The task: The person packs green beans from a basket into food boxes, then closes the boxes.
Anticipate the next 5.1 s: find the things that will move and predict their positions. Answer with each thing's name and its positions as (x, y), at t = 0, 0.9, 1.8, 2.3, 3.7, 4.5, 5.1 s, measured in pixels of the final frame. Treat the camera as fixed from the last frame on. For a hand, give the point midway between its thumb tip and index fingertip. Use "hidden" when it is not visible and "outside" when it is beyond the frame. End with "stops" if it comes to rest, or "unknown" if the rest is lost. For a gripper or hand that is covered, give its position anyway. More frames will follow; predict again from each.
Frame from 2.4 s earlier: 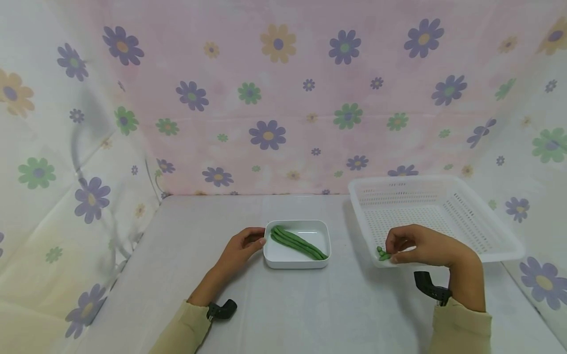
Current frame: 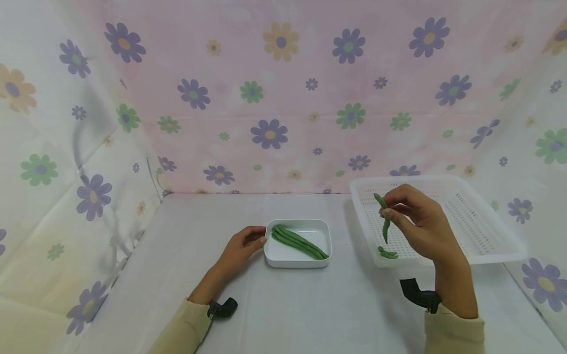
green bean: (386, 216) (337, 215) (308, 229) (299, 234) (297, 239) (298, 244) (298, 244)
right hand: (376, 211) (328, 212) (298, 228) (293, 237) (298, 245) (322, 228) (365, 215)

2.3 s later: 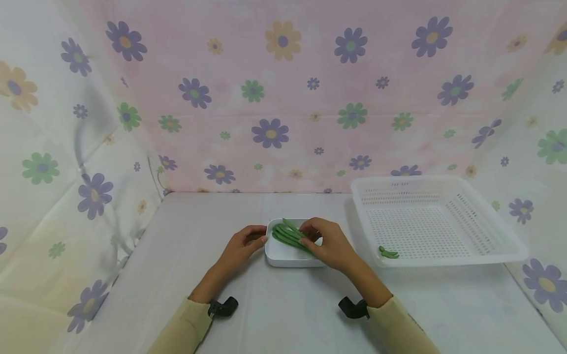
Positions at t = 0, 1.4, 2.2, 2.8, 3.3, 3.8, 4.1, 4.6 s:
right hand: (294, 237) (299, 244) (323, 227) (366, 215) (380, 231) (380, 245) (379, 251) (382, 253)

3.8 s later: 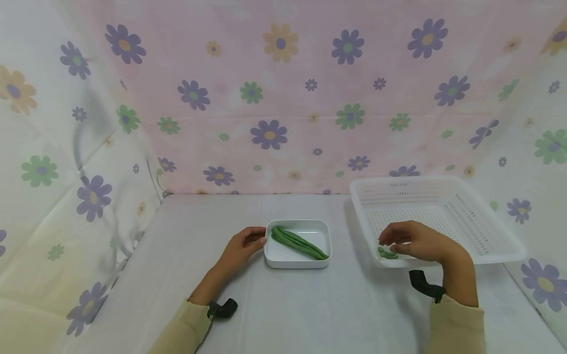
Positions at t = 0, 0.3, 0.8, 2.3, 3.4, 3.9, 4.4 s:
green bean: (384, 252) (384, 252) (386, 252) (374, 217) (317, 224) (302, 230) (297, 238)
right hand: (379, 245) (378, 252) (381, 253) (367, 220) (310, 228) (297, 236) (295, 243)

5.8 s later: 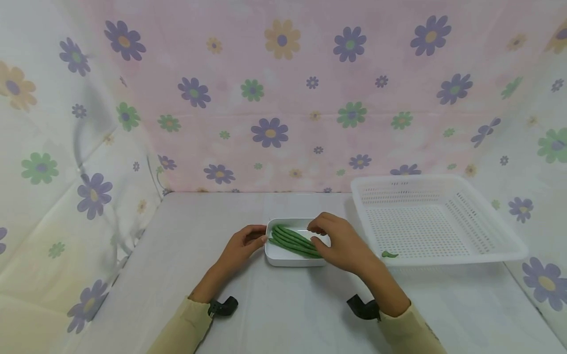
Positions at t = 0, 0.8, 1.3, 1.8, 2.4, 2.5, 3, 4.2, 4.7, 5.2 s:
green bean: (389, 255) (389, 255) (389, 255) (389, 255) (389, 255) (389, 255) (386, 254) (379, 232) (357, 215) (339, 215)
right hand: (305, 236) (349, 217) (372, 216) (383, 230) (381, 248) (379, 251) (378, 255) (373, 233) (355, 222) (332, 219)

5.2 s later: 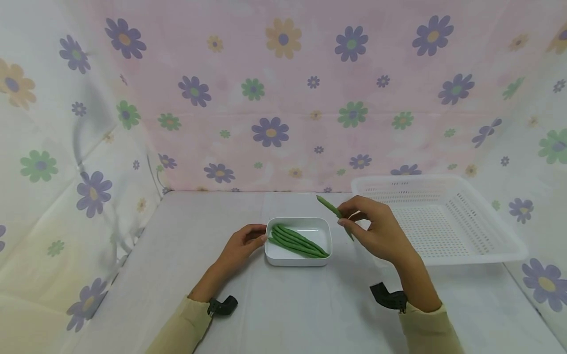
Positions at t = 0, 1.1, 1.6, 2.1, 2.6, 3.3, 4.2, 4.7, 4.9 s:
green bean: (339, 215) (300, 234) stops
left hand: (261, 232) (262, 232) (261, 232) (262, 232) (255, 211) (258, 195) (261, 191) stops
right hand: (332, 219) (296, 238) (297, 243) (306, 225) (318, 204) (324, 196) stops

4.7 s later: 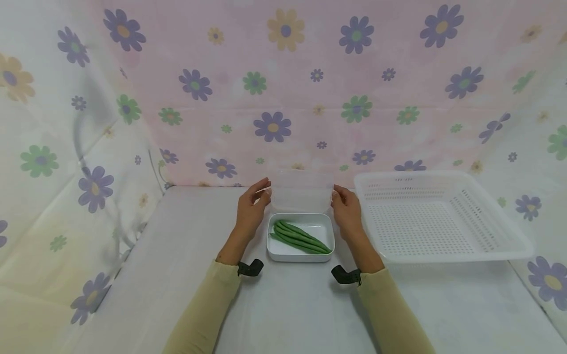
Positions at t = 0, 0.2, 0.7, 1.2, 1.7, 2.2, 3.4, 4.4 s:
translucent plastic box lid: (301, 189) (300, 189) (299, 193) (299, 210) (299, 225) (299, 231) stops
left hand: (264, 186) (263, 187) (260, 194) (259, 207) (259, 220) (261, 225) (267, 225) (285, 230)
right hand: (329, 189) (327, 189) (326, 195) (325, 206) (326, 220) (326, 228) (319, 227) (304, 229)

